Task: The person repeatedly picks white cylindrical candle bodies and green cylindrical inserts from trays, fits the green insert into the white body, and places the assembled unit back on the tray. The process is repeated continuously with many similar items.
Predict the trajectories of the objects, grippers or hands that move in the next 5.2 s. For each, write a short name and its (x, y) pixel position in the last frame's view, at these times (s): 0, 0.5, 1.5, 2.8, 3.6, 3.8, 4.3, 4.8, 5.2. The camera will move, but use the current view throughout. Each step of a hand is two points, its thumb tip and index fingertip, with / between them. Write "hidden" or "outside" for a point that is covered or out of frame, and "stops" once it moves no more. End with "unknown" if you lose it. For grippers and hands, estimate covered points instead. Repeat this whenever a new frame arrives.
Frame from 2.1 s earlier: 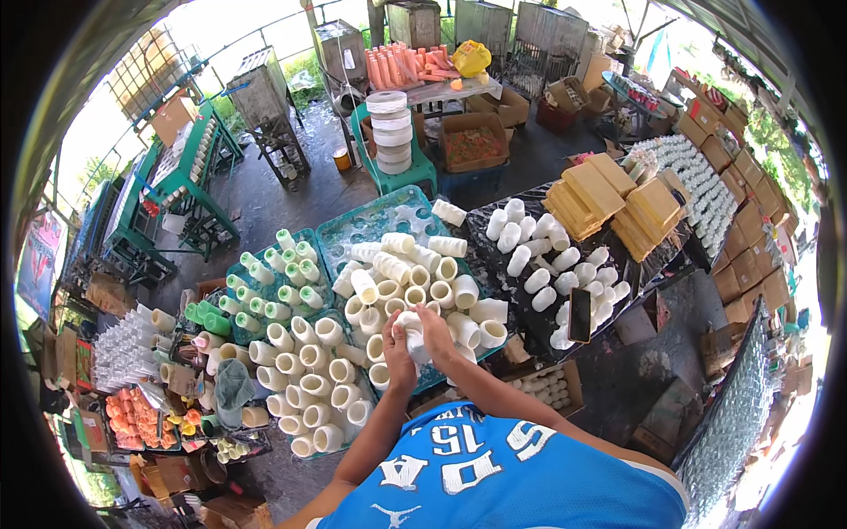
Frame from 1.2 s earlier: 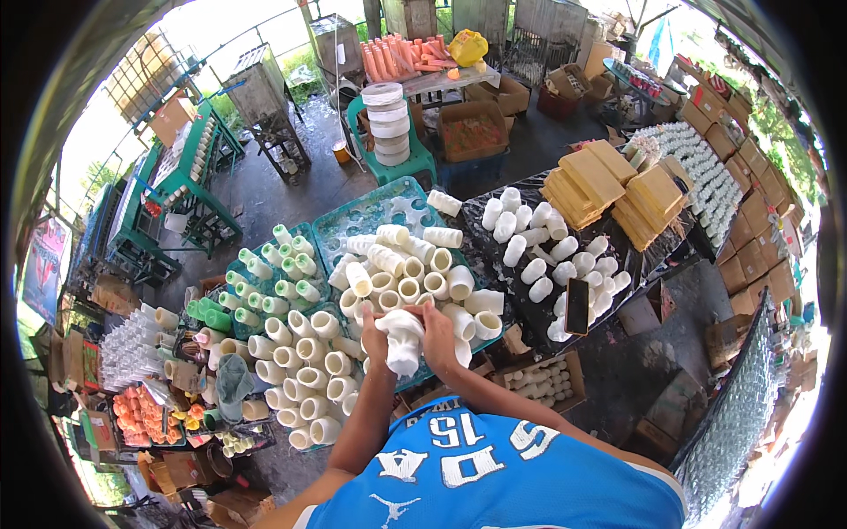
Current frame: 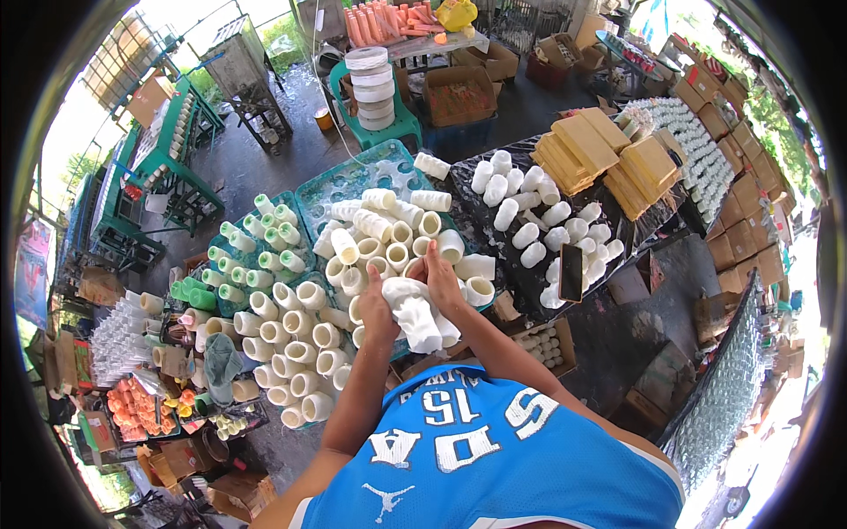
wide white rubber mold: (404, 292) (439, 255) (399, 295) (529, 310) (529, 320) (532, 321) (506, 301) (528, 308) (523, 300)
white figure candle: (421, 327) (461, 295) (614, 208) stops
left hand: (369, 269)/(396, 276) (412, 213)/(426, 233) (357, 286)/(383, 277) (526, 311)/(531, 297) (515, 323)/(521, 307) (506, 318)/(512, 308) (491, 293)/(499, 281) (508, 278)/(518, 279) (516, 276)/(530, 287)
right hand: (428, 246)/(412, 277) (443, 278)/(440, 258) (611, 198)/(627, 202) (524, 313)/(526, 312) (536, 328)/(544, 331) (529, 327)/(540, 325) (511, 312)/(528, 300) (542, 299)/(551, 295) (537, 311)/(554, 295)

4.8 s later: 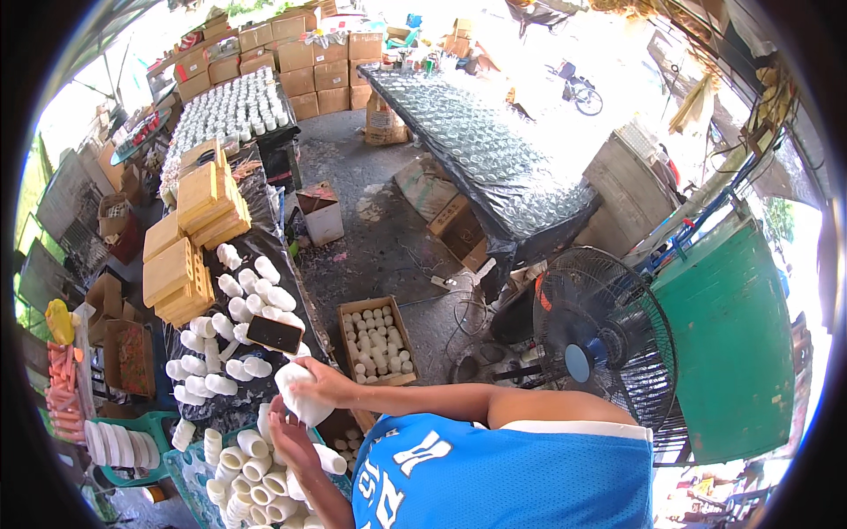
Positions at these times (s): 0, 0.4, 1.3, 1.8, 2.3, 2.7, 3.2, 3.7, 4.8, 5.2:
wide white rubber mold: (302, 394) (291, 405) (296, 402) (292, 405) (284, 409) (294, 392) (309, 373) (300, 387) (283, 455) (275, 472)
left hand: (270, 416)/(275, 395) (268, 407)/(283, 387) (282, 405)/(288, 392) (282, 413)/(286, 407) (274, 424)/(276, 414) (281, 404)/(284, 405) (293, 390)/(297, 386) (289, 398)/(288, 399) (331, 515)/(333, 509) outside
right hand: (290, 386)/(292, 365) (296, 404)/(286, 373) (288, 403)/(282, 368) (286, 407)/(275, 375) (279, 413)/(261, 379) (294, 402)/(280, 365) (300, 378)/(295, 344) (295, 386)/(288, 353) (283, 459)/(264, 444) (285, 447)/(281, 440)

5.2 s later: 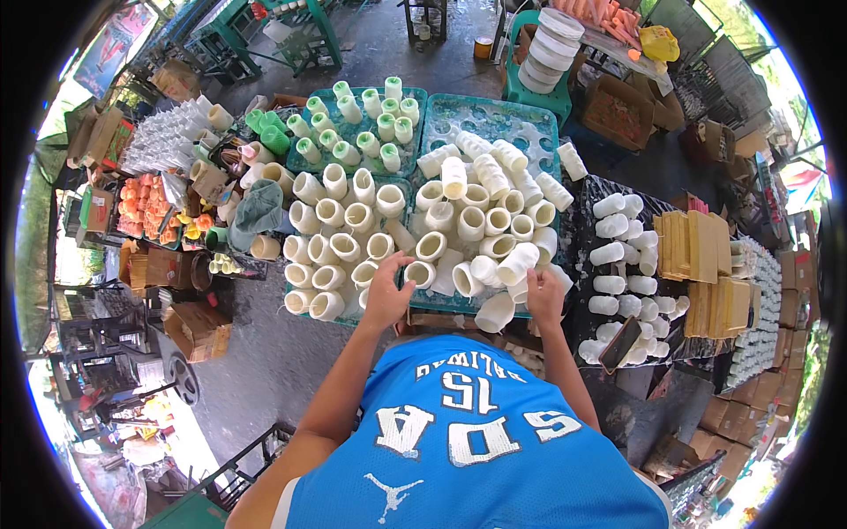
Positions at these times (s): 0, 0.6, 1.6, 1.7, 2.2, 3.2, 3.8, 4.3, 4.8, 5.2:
slim white rubber mold: (390, 159) (390, 159) (390, 159) (392, 162) (368, 168) (472, 210) (452, 211) (451, 227) (464, 227) (449, 223)
white candle with green base: (389, 151) (389, 151) (389, 151) (391, 153) (379, 158) (469, 218) (448, 228) (437, 256) (430, 261) (408, 266)
left hand: (411, 278)/(407, 259) (447, 225)/(455, 203) (334, 287)/(334, 275) (331, 291)/(331, 279) (332, 219)/(347, 210) (442, 203)/(471, 187) (422, 199)/(457, 196) (425, 211)/(459, 213) (438, 210)/(474, 203) (422, 205)/(452, 183)
right hand: (526, 277)/(533, 275) (505, 295)/(512, 282) (403, 167)/(395, 144) (404, 168)/(395, 146) (381, 181)/(398, 151) (488, 214)/(478, 184) (488, 218)/(479, 191) (482, 220)/(470, 215) (501, 209)/(479, 207) (468, 243)/(485, 206)

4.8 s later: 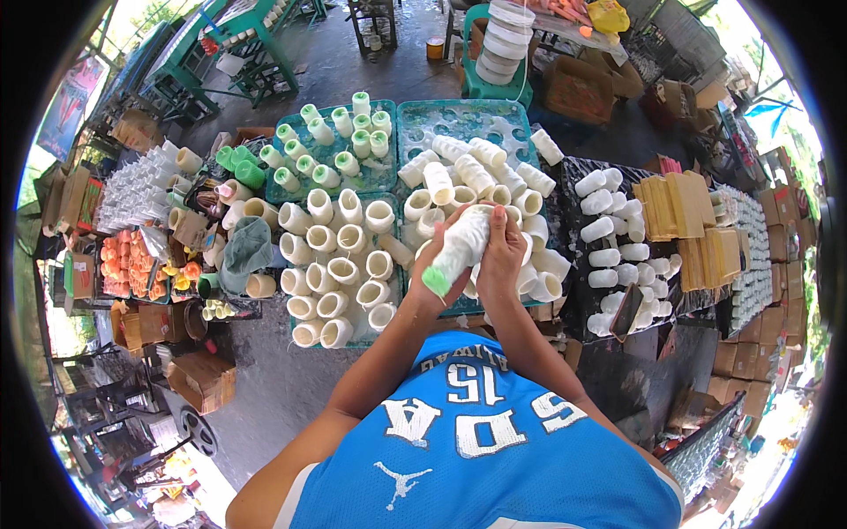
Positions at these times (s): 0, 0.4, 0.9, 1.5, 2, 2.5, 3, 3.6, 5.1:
slim white rubber mold: (468, 231) (458, 231) (499, 233) (496, 245) (448, 220) (443, 216) (373, 214) (398, 247) (426, 236)
white candle with green base: (443, 271) (427, 281) (511, 292) (498, 293) (458, 275) (457, 264) (548, 264) (587, 216) (587, 212)
left hand: (437, 219)/(468, 206) (424, 217)/(448, 191) (483, 250)/(492, 212) (472, 237)/(490, 220) (414, 216)/(438, 206) (407, 203)/(435, 195) (346, 199)/(370, 194) (371, 239)/(398, 227) (422, 228)/(409, 225)
right hand: (498, 207)/(476, 209) (479, 246)/(486, 208) (523, 242)/(513, 220) (527, 248)/(506, 236) (472, 249)/(461, 235) (444, 279)/(453, 246) (540, 260)/(548, 256) (578, 221)/(590, 208) (424, 257)/(438, 246)

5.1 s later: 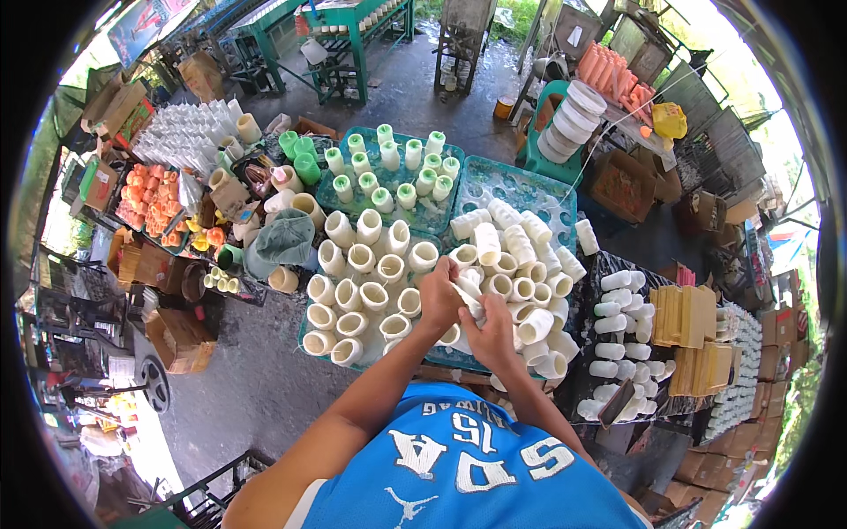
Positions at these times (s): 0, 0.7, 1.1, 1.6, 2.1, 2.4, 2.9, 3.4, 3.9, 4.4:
slim white rubber mold: (468, 291) (435, 215) hidden hidden hidden hidden hidden hidden (427, 221) (427, 221)
slim white rubber mold: (357, 145) (357, 145) (357, 145) (357, 145) (357, 145) (357, 145) (357, 145) (359, 134) (416, 250) (477, 287)
white candle with green base: (356, 140) (356, 140) (356, 140) (356, 140) (356, 140) (356, 140) (356, 140) (366, 131) (411, 255) (475, 297)
left hand: (465, 282)/(454, 275) (411, 279)/(411, 268) (358, 280)/(360, 272) (338, 293)/(340, 287) (330, 305)/(331, 297) (312, 308)/(314, 301) (316, 306)/(320, 300) (305, 313)/(309, 307) (370, 246)/(399, 232) (462, 273)/(490, 262)
right hand: (463, 310)/(478, 303) (447, 219)/(441, 208) (395, 202)/(400, 189) (367, 199)/(375, 177) (364, 158)/(374, 143) (372, 148)/(380, 138) (360, 143)/(361, 124) (360, 136)/(363, 119) (396, 260)/(412, 223) (502, 288)/(503, 257)

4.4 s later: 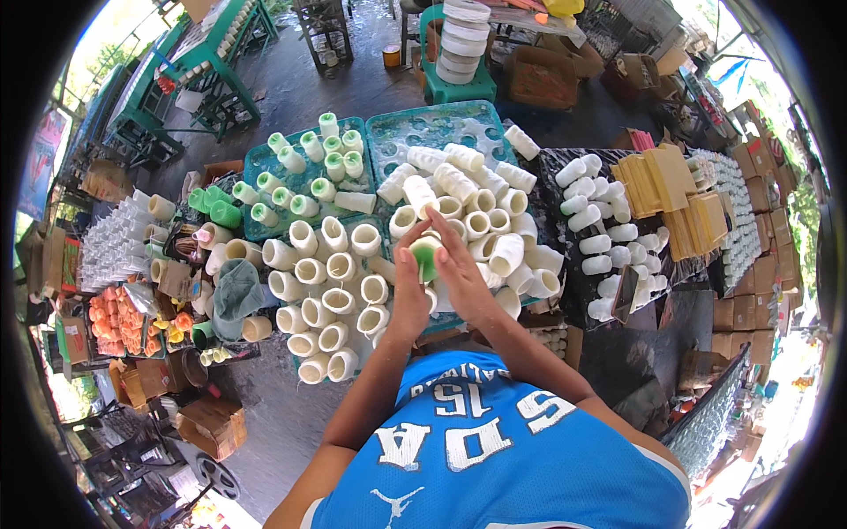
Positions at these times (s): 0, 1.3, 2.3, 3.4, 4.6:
slim white rubber mold: (425, 249) (472, 276) (447, 289) (441, 282) (473, 291)
white candle with green base: (425, 262) (472, 282) (449, 298) (430, 297) (471, 324)
left hand: (393, 249)/(422, 221) (474, 298)/(468, 262) (428, 300)/(428, 262) (400, 280)/(424, 264) (432, 284)/(456, 262)
right hand: (441, 246)/(432, 210) (493, 272)/(466, 254) (471, 284)/(440, 260) (469, 280)/(452, 268) (502, 274)/(475, 260)

